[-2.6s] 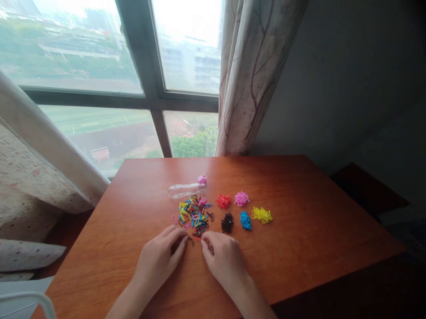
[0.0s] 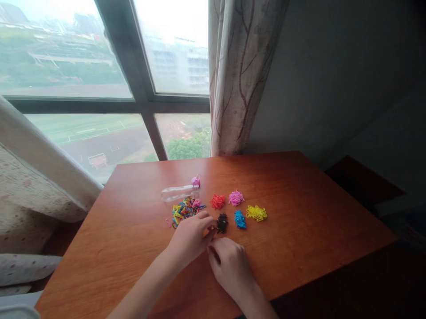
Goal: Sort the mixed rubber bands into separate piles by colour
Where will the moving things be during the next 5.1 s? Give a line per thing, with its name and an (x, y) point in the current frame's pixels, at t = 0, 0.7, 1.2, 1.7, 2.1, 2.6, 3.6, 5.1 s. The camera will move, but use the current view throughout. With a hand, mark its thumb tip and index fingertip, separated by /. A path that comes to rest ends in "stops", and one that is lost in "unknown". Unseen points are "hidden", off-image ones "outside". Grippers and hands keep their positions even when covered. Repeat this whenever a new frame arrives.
black rubber band: (216, 229) (219, 233) (222, 236) (222, 236) (222, 236) hidden hidden hidden
pink rubber band: (168, 222) (168, 222) (168, 222) (168, 222) (169, 227) (190, 241) (240, 198) hidden
left hand: (211, 230)/(214, 233) (212, 230)/(215, 232) (177, 230)/(181, 231) (167, 225)/(170, 222) (168, 229)/(169, 231) (184, 243)/(191, 244) (181, 240)/(187, 240) (174, 232)/(177, 231)
right hand: (214, 248)/(211, 255) (214, 249)/(211, 256) (214, 248)/(209, 255) (214, 248)/(210, 255) (214, 248)/(210, 255) (198, 244)/(193, 248) (245, 198)/(243, 199) (214, 241)/(209, 247)

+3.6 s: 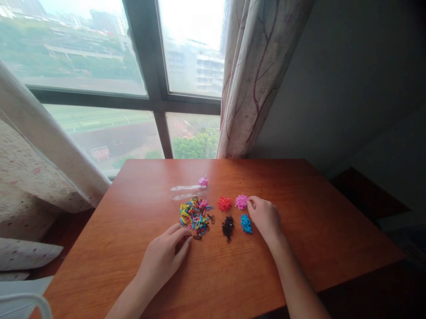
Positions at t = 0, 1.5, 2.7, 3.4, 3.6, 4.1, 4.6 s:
blue rubber band: hidden hidden (217, 229) (244, 221) hidden hidden hidden
left hand: (188, 238)/(193, 240) (181, 230)/(183, 229) (208, 226)/(211, 229) (241, 223)/(241, 225) (223, 224)/(224, 228) (185, 235)/(187, 236) (187, 238)/(190, 239)
right hand: (251, 202)/(249, 202) (220, 242)/(215, 248) (220, 250)/(216, 255) (222, 255)/(216, 259) (221, 252)/(216, 258) (215, 246)/(210, 251) (198, 228)/(200, 230)

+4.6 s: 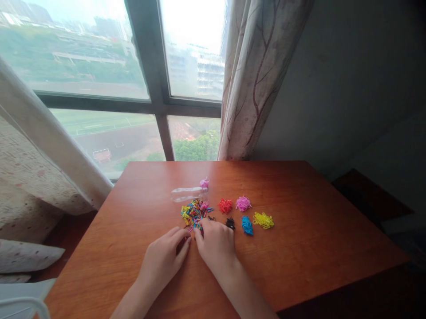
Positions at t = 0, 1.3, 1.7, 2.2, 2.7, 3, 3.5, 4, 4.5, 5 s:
yellow rubber band: hidden (207, 243) (264, 225) (272, 221) hidden hidden hidden hidden hidden hidden
light pink rubber band: hidden (203, 236) (203, 236) (203, 236) (203, 236) (203, 236) (204, 236) (241, 199) (239, 197) hidden
left hand: (188, 239)/(191, 240) (188, 239)/(190, 242) (188, 240)/(190, 241) (189, 239)/(190, 241) (188, 239)/(191, 239) (193, 239)/(198, 237) (201, 234)/(202, 238) (237, 200)/(238, 201) (237, 199)/(238, 199) (200, 228)/(202, 229)
right hand: (199, 229)/(201, 231) (212, 244)/(209, 249) (267, 227)/(265, 229) (276, 221)/(274, 221) (230, 242)/(225, 246) (219, 251)/(214, 259) stops

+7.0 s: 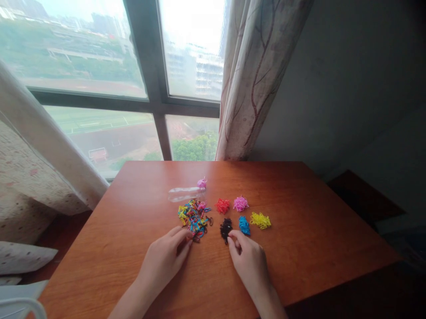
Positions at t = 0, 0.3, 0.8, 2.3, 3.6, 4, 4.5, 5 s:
blue rubber band: hidden hidden hidden hidden (202, 232) (232, 233) (246, 223) hidden
left hand: (189, 241)/(193, 242) (188, 241)/(193, 241) (189, 241)/(193, 242) (194, 228)/(195, 230) (187, 240)/(190, 241) stops
right hand: (233, 238)/(228, 239) (228, 241)/(224, 243) (211, 256)/(206, 262) (213, 254)/(208, 260) (208, 235)/(204, 239) (238, 237)/(234, 239) (251, 226)/(248, 226) (245, 229)/(241, 228)

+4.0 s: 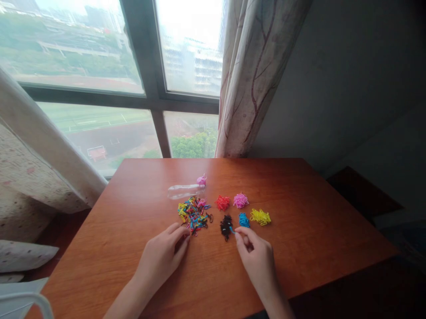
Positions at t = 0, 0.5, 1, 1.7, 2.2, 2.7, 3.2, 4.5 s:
blue rubber band: (232, 229) (246, 220) hidden hidden hidden hidden hidden hidden
black rubber band: hidden hidden hidden hidden (195, 233) (199, 238) (208, 242) (228, 227)
left hand: (186, 238)/(190, 238) (187, 237)/(190, 238) (187, 237)/(190, 238) (190, 236)/(193, 236) (190, 235)/(192, 235) (193, 240)/(196, 242) (196, 238)/(199, 242) (192, 241)/(199, 242)
right hand: (238, 234)/(234, 235) (251, 222)/(247, 222) (245, 226)/(240, 224) (213, 247)/(205, 248) (213, 248)/(205, 250) (211, 247)/(205, 238) (215, 248)/(208, 247) (235, 228)/(230, 228)

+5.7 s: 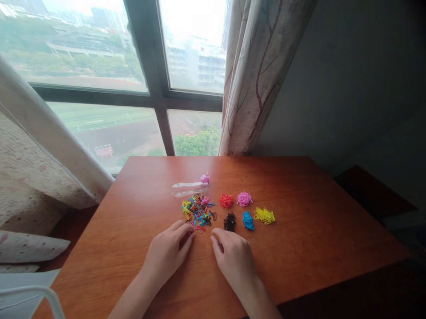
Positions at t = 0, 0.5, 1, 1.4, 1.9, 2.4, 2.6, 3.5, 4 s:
pink rubber band: (196, 230) (196, 230) (196, 230) (194, 227) (235, 197) (240, 193) hidden hidden hidden
left hand: (191, 234)/(194, 236) (191, 231)/(195, 229) (193, 232)/(194, 233) (193, 227)/(195, 228) (234, 198)/(236, 200) (238, 195)/(240, 193) (223, 195)/(224, 195) (192, 233)/(195, 234) (192, 232)/(196, 227)
right hand: (217, 237)/(212, 238) (210, 236)/(206, 239) (211, 235)/(206, 234) (207, 232)/(203, 231) (208, 244)/(202, 244) (209, 244)/(202, 243) (209, 244)/(202, 241) (213, 228)/(211, 227) (212, 230)/(208, 231)

